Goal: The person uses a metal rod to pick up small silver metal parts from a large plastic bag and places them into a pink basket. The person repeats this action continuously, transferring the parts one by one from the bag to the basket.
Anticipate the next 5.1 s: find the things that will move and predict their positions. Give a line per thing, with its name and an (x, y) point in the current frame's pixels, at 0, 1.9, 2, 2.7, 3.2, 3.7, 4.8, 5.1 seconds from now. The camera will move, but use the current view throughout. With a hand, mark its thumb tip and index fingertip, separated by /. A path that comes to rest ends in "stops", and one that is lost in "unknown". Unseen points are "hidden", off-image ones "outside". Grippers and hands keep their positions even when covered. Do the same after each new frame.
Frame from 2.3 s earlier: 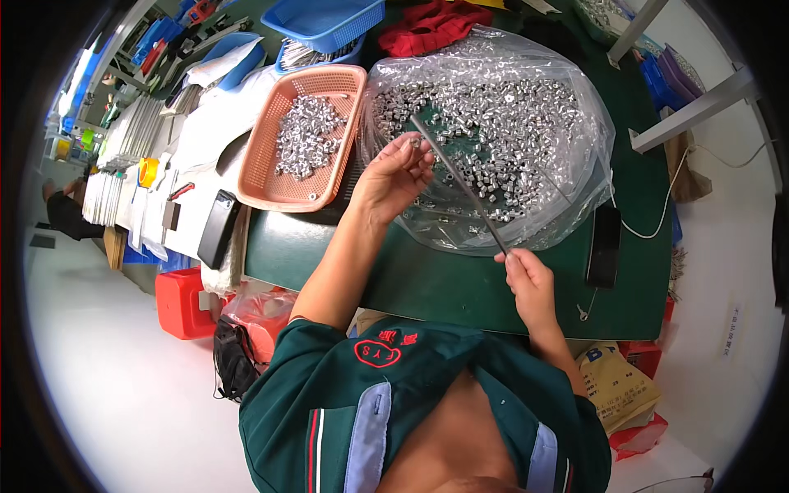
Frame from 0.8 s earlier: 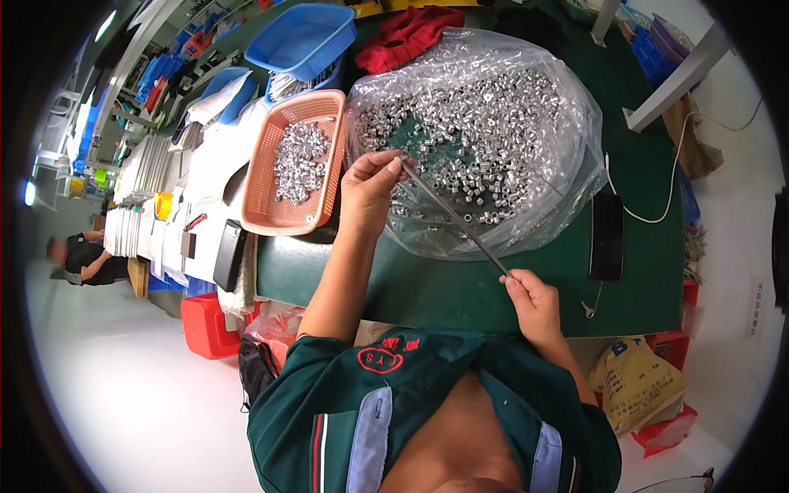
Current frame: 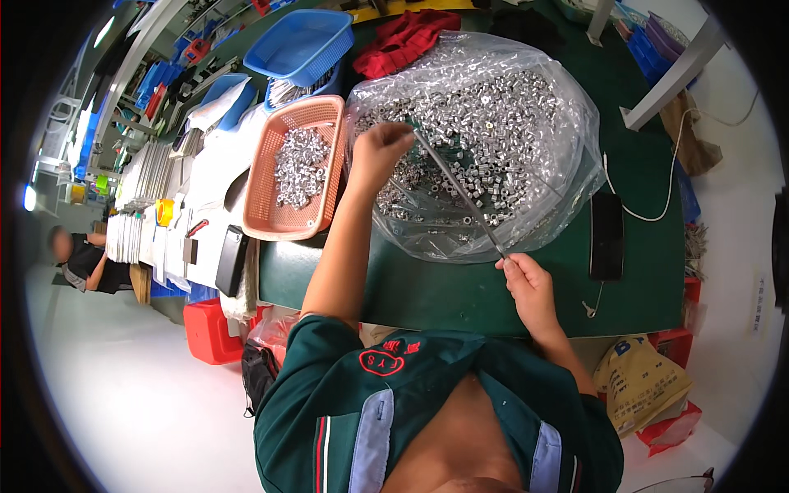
long thin metal rod: (462, 194) (390, 131) (380, 134) (377, 137) (403, 178) (442, 217) (455, 219) (456, 192)
left hand: (414, 141)/(410, 131) (411, 188)/(420, 184) (414, 193)/(421, 190) (395, 186)/(402, 184) (367, 177)/(380, 175) (365, 165)/(374, 159) (397, 161)/(397, 153) (446, 205)/(455, 184)
right hand: (507, 263)/(500, 267) (438, 204)/(443, 201) (431, 205)/(436, 203) (428, 203)/(433, 207) (459, 242)/(463, 246) (499, 282)/(496, 282) (506, 285)/(504, 287) (504, 266)/(499, 273)

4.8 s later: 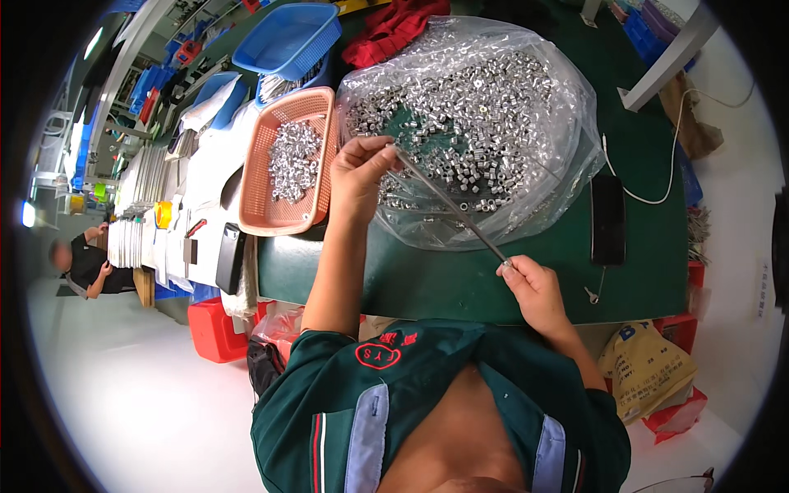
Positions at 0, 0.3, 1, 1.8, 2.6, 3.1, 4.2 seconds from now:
long thin metal rod: (451, 206) (451, 178) (476, 174) (461, 193) (473, 172) (483, 175) hidden
left hand: (389, 149)/(389, 141) (441, 191)/(450, 170) (415, 126)/(413, 116) (375, 132)/(394, 126) (407, 125)/(406, 118) (422, 128)/(426, 115) (429, 129)/(428, 116)
right hand: (505, 272)/(503, 274) (503, 252)/(498, 259) (511, 248)/(505, 254) (508, 266)/(505, 270) (510, 250)/(506, 253) (514, 251)/(509, 255) unknown

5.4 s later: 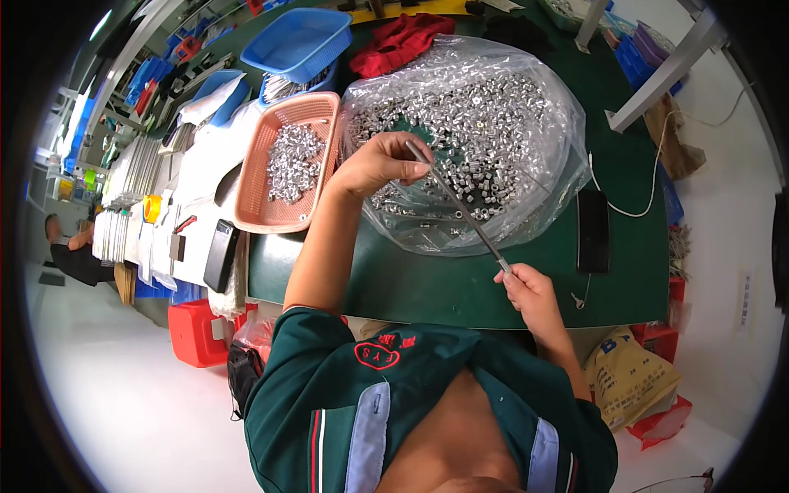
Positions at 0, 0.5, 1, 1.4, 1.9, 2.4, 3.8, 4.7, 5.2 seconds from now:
long thin metal rod: (460, 206) (452, 210) (447, 196) (448, 192) (474, 196) (475, 202) (477, 195) (457, 213) (453, 216)
left hand: (423, 171)/(428, 161) (391, 139)/(397, 140) (454, 198)/(453, 193) (482, 238)/(480, 232) (412, 153)/(409, 146) (413, 154)/(412, 145) (425, 153)/(420, 142) (381, 147)/(392, 148) (392, 154)/(399, 149)
right hand: (506, 277)/(500, 281) (501, 278)/(496, 281) (494, 272)/(488, 274) (491, 267)/(485, 271) (510, 267)/(510, 284) (510, 272)/(511, 289) (509, 268)/(511, 281) (502, 277)/(505, 288) (498, 279)/(502, 289)

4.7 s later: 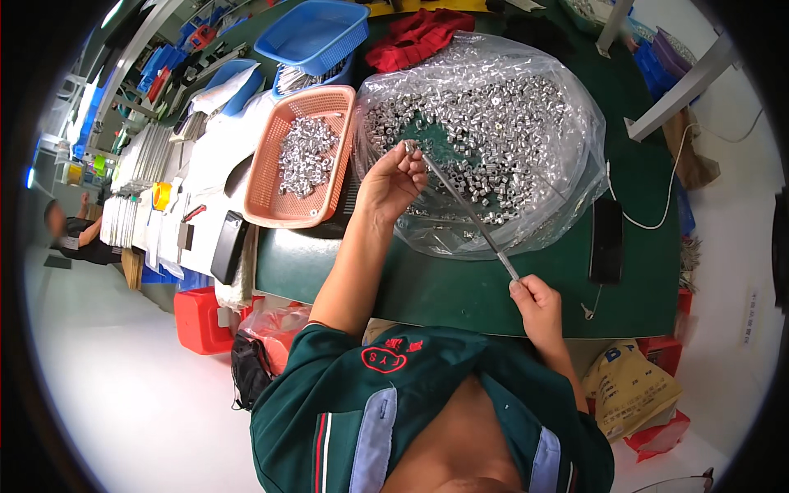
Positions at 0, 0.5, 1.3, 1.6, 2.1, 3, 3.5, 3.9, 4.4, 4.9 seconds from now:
long thin metal rod: (472, 216) (468, 219) (466, 214) (474, 223) (490, 202) (502, 199) (500, 200) (499, 200) (493, 202) (488, 204)
left hand: (397, 144)/(408, 146) (408, 153)/(416, 147) (405, 156)/(414, 150) (423, 167)/(429, 165) (430, 161)/(431, 155) (458, 153)/(459, 138) (460, 154)/(462, 143) (458, 152)/(460, 144) (414, 122)/(426, 121) (401, 130)/(413, 132)

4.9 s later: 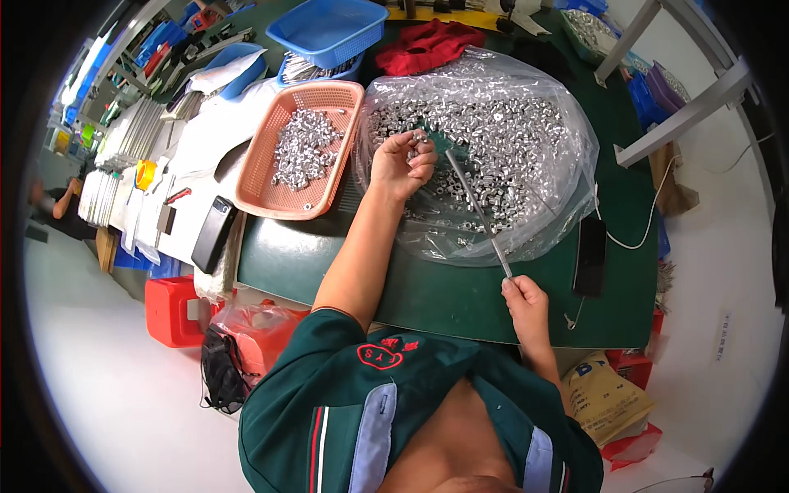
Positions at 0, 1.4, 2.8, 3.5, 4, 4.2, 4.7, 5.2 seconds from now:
left hand: (406, 134)/(418, 137) (437, 142)/(438, 145) (428, 141)/(440, 134) (425, 139)/(436, 130) (428, 144)/(433, 139) (423, 136)/(432, 140) stops

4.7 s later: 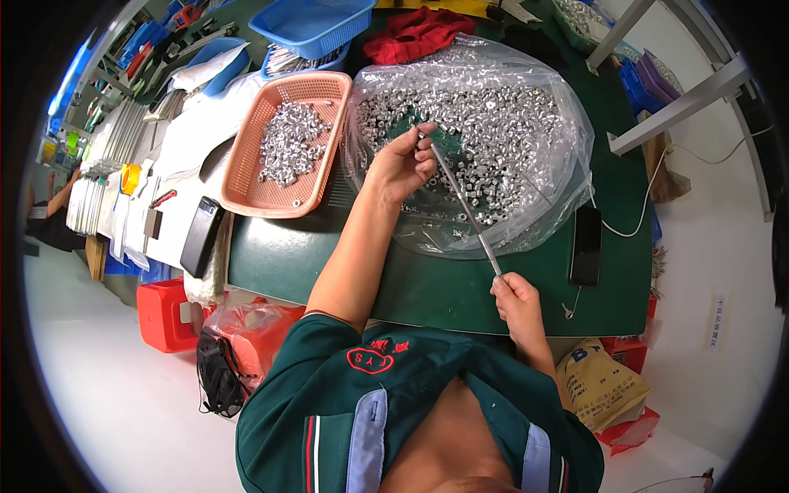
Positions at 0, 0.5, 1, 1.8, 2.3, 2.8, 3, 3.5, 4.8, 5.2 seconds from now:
long thin metal rod: (471, 205) (474, 200) (471, 206) (477, 213) (475, 207) (466, 213) (465, 210) (472, 197) (470, 209) (494, 202)
left hand: (413, 126)/(429, 128) (409, 124)/(427, 134) (415, 123)/(430, 137) (448, 144)/(449, 157) (414, 136)/(423, 131) (413, 131)/(431, 128) (420, 132)/(439, 133) (426, 128)/(467, 152) (445, 141)/(453, 126) (439, 133)/(436, 120)

